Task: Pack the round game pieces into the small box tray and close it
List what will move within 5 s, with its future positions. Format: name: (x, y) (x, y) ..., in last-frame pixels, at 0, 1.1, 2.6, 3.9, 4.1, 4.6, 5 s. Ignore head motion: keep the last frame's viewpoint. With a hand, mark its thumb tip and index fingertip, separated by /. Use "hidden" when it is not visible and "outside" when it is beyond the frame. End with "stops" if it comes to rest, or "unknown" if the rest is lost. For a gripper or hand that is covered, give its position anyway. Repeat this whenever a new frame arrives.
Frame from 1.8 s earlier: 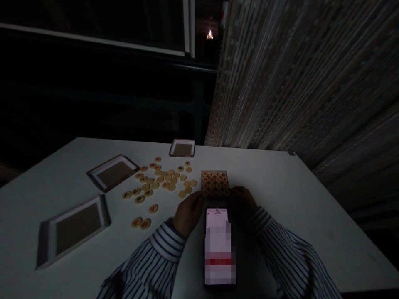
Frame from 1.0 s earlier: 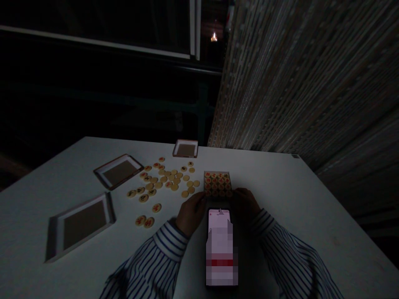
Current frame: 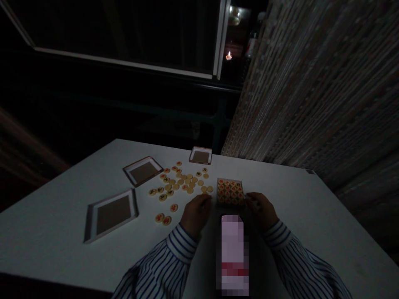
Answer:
round wooden game piece with red character: (175, 168) (175, 168) (175, 165) (186, 166) (190, 169) (200, 177) (209, 183)
left hand: (210, 202)/(213, 198) (162, 173)/(165, 168) (174, 166)/(175, 167) (186, 171)/(187, 164) (191, 174)/(191, 167) (203, 182)/(202, 174) (212, 187)/(210, 179)
right hand: (247, 200)/(246, 195) (185, 174)/(185, 171) (182, 168)/(178, 167) (196, 169)/(187, 167) (201, 173)/(192, 170) (223, 183)/(214, 180) (235, 192)/(229, 187)

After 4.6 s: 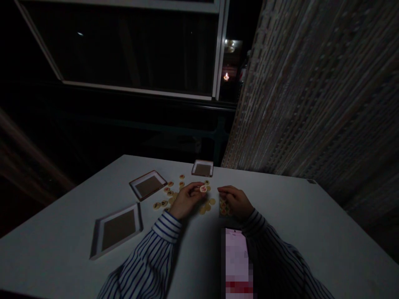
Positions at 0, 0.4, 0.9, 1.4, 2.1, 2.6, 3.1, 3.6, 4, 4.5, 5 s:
round wooden game piece with red character: (203, 189) (212, 194) (223, 194) (226, 203) hidden hidden hidden hidden (251, 202) (247, 186) (245, 186)
left hand: (207, 193)/(205, 186) (215, 198)/(212, 190) (228, 199)/(224, 193) (230, 204)/(227, 202) (228, 203)/(231, 202) (232, 203)/(233, 201) (231, 205)/(232, 202) (233, 205)/(233, 203) (225, 201)/(223, 199) (223, 204)/(223, 200) (224, 206)/(225, 202)
right hand: (226, 194)/(216, 191) (238, 203)/(231, 198) (252, 203)/(246, 200) (254, 204)/(248, 200) (245, 206)/(240, 202) (238, 208)/(233, 202) (237, 208)/(234, 203) (237, 209)/(235, 204) (242, 201)/(240, 195) (248, 190)/(246, 185) (246, 189)/(244, 185)

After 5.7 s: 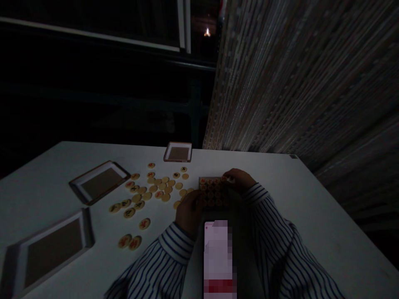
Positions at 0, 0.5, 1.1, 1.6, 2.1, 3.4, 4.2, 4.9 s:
right hand: (225, 182)/(224, 177) (224, 183)/(223, 178) (224, 182)/(223, 178) (225, 182)/(222, 178) (225, 182)/(222, 179) (226, 183)/(222, 180) (231, 184)/(228, 180) (235, 196)/(231, 189)

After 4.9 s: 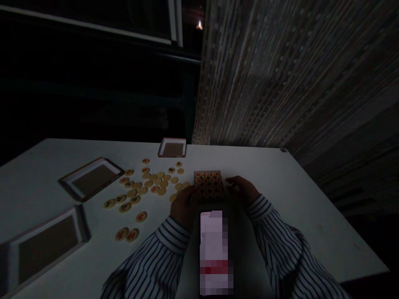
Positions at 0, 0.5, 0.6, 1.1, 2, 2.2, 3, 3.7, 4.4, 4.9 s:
left hand: (198, 194)/(197, 188) (197, 202)/(197, 193) (197, 201)/(197, 192) (197, 201)/(198, 191) (197, 202)/(198, 191) (197, 201)/(198, 190) (198, 201)/(198, 190) (198, 202)/(197, 190) (196, 182)/(196, 177) (198, 168)/(202, 166)
right hand: (228, 188)/(225, 181) (225, 198)/(225, 187) (225, 198)/(224, 187) (223, 198)/(220, 189) (223, 197)/(219, 190) (223, 197)/(220, 190) (223, 197)/(220, 189) (224, 197)/(221, 188) (225, 173)/(222, 171) (215, 171)/(212, 170)

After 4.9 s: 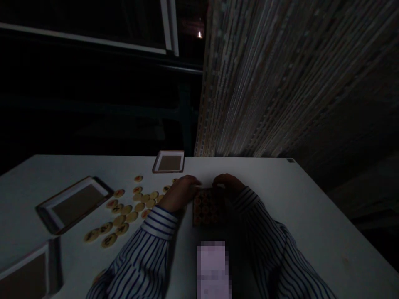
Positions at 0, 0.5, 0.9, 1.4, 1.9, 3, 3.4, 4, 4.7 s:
left hand: (197, 187)/(202, 183) (198, 192)/(204, 189) (198, 194)/(205, 189) (199, 194)/(205, 190) (200, 194)/(205, 190) (195, 183)/(197, 181) (181, 176)/(183, 175) (139, 165)/(140, 162) (151, 170)/(154, 169)
right hand: (216, 189)/(213, 187) (215, 192)/(211, 191) (214, 192)/(210, 192) (214, 192)/(210, 191) (214, 192)/(211, 191) (217, 186)/(214, 184) (218, 181)/(215, 177) (206, 170)/(204, 165) (180, 174)/(180, 164)

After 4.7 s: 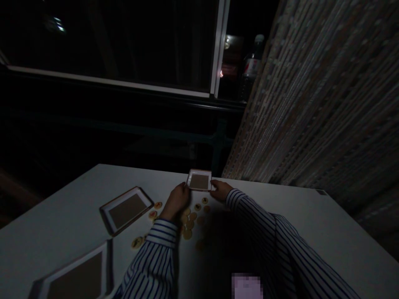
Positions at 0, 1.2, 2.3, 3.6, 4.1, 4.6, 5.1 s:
small Chinese chess box lid: (199, 180) (197, 177) (219, 176) (237, 195) (234, 205) (237, 217) (228, 217)
left hand: (189, 186)/(189, 185) (187, 185)/(187, 182) (207, 181)/(207, 174) (229, 213)/(234, 192) (225, 212)/(235, 192) (227, 209)/(232, 192) (222, 195)/(222, 187)
right hand: (211, 193)/(209, 183) (211, 186)/(209, 187) (241, 195)/(238, 186) (267, 214)/(259, 199) (268, 213)/(258, 194) (271, 207)/(258, 194) (264, 202)/(252, 192)

